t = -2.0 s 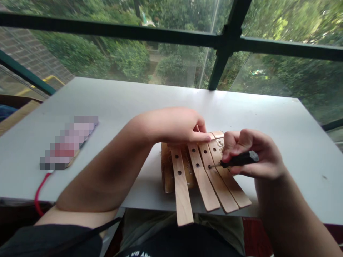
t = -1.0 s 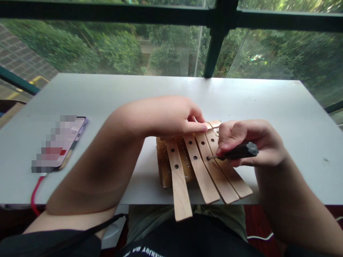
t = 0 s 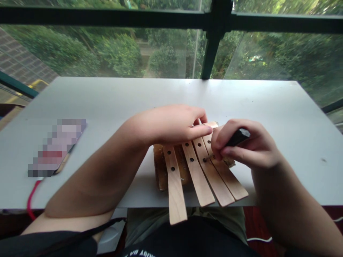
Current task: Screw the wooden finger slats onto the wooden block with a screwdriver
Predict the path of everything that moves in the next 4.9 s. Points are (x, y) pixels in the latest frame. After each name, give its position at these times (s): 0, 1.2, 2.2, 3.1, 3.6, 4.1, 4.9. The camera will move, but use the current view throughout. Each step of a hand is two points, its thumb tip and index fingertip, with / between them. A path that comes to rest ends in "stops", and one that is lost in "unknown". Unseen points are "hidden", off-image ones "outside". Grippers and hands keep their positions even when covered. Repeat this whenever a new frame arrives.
black-handled screwdriver: (230, 141) (226, 139) (233, 142) (226, 139) (228, 146) (245, 131) (233, 132)
right hand: (223, 159)/(223, 151) (229, 152)/(214, 143) (218, 158)/(220, 138) (231, 147)/(215, 132) (233, 157)/(223, 147) (243, 133)/(243, 127) (231, 134)/(227, 130)

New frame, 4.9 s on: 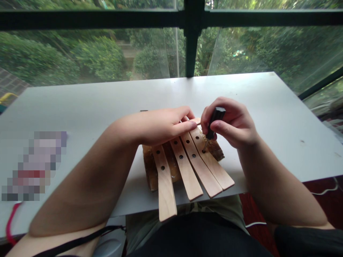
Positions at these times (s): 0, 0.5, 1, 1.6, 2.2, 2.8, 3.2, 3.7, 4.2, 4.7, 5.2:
black-handled screwdriver: (213, 126) (216, 121) (213, 124) (213, 116) (219, 112) (219, 110) (220, 117) (209, 134) (204, 138) (208, 143) (210, 146)
right hand: (210, 127)/(208, 124) (216, 119)/(212, 118) (211, 115)/(208, 117) (212, 108)/(210, 111) (219, 97)/(220, 102) (217, 94)/(221, 101) (225, 107)/(220, 106) (203, 143)/(202, 137) (209, 149)/(190, 142) (205, 160)/(209, 149) (207, 156)/(194, 151)

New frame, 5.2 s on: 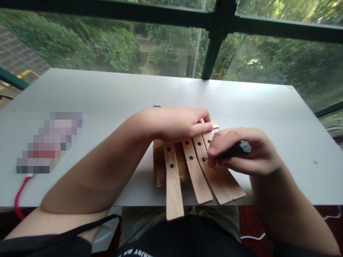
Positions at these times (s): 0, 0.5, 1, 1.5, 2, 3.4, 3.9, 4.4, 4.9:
black-handled screwdriver: (230, 152) (229, 148) (227, 140) (228, 139) (227, 152) (224, 124) (221, 124) (214, 119) (222, 117)
wooden block with finger slats: (193, 163) (193, 163) (193, 163) (192, 160) (192, 159) (191, 158) (187, 160) (194, 168) (193, 150)
small dark screw: (204, 159) (204, 160) (204, 159) (202, 158) (202, 158) (203, 155) (200, 156) (202, 152) (203, 149)
left hand: (216, 129)/(208, 129) (216, 128)/(208, 128) (215, 128)/(208, 129) (216, 127)/(210, 130) (217, 128)/(212, 130) (176, 133)/(178, 132) (171, 127)/(171, 127) (172, 126)/(177, 130) (166, 123)/(173, 118)
right hand: (223, 161)/(214, 155) (226, 161)/(218, 152) (215, 155)/(223, 143) (229, 149)/(217, 143) (219, 164)/(217, 156) (209, 132)/(208, 127) (202, 132)/(204, 127) (197, 131)/(202, 132) (206, 125)/(209, 118)

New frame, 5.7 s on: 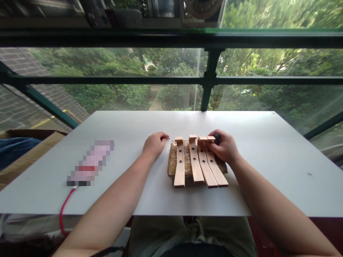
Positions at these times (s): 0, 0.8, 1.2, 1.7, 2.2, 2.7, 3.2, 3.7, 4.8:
black-handled screwdriver: (218, 138) (218, 139) (217, 141) (217, 141) (217, 140) (217, 140) (217, 141) (217, 140) (237, 135)
small dark screw: (168, 138) (160, 142) (158, 144) (170, 137) hidden hidden hidden hidden (200, 149)
left hand: (169, 139)/(167, 136) (161, 144)/(159, 142) (157, 145)/(154, 146) (166, 137)/(164, 136) (199, 151)/(200, 153) (200, 151)/(203, 152) (200, 150)/(198, 153) (199, 151)/(196, 155) (198, 150)/(197, 149)
right hand: (208, 142)/(209, 141) (210, 143)/(209, 141) (210, 144)/(209, 141) (210, 143)/(209, 141) (210, 143)/(208, 141) (214, 146)/(208, 140) (215, 146)/(208, 140) (213, 146)/(207, 140) (239, 132)/(231, 133)

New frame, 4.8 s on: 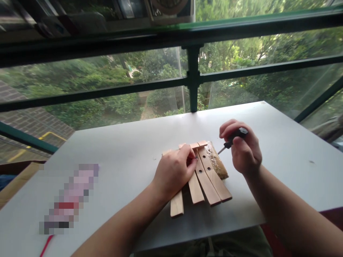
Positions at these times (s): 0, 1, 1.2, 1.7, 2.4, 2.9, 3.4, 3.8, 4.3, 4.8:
black-handled screwdriver: (232, 140) (208, 144) (207, 142) (200, 145) (194, 141) (196, 140) (199, 141) (198, 138) (199, 135) (199, 138)
small dark screw: (195, 158) hidden hidden hidden hidden hidden (197, 153) stops
left hand: (193, 159)/(191, 159) (196, 159)/(196, 159) (198, 158)/(196, 159) (193, 157)/(194, 162) (183, 149)/(184, 148) (198, 154)/(197, 153) (198, 153)/(201, 153) (197, 153)/(200, 155) (197, 152)/(200, 153) (197, 153)/(199, 156)
right hand: (233, 137)/(225, 139) (203, 146)/(205, 144) (201, 147)/(204, 144) (205, 153)/(190, 142) (196, 146)/(192, 147) (195, 146)/(197, 146) (206, 141)/(193, 142) (200, 141)/(197, 141) (196, 140)/(197, 138) (201, 141)/(194, 143)

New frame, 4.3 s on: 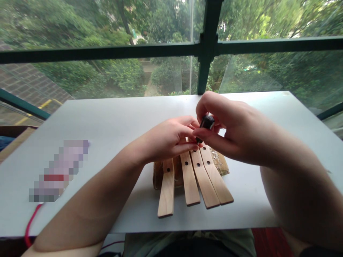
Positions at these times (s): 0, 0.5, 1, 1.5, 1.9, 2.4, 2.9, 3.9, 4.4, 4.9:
black-handled screwdriver: (206, 125) (205, 130) (206, 127) (206, 126) (204, 137) (207, 129) (208, 127) (205, 133) (208, 130) (209, 127)
right hand: (200, 132)/(201, 129) (206, 135)/(196, 136) (202, 136)/(203, 133) (194, 136)/(206, 132) (216, 141)/(198, 136) (204, 144)/(207, 130) (201, 139)/(211, 130) (210, 140)/(197, 137) (203, 142)/(209, 135) (199, 139)/(210, 132)

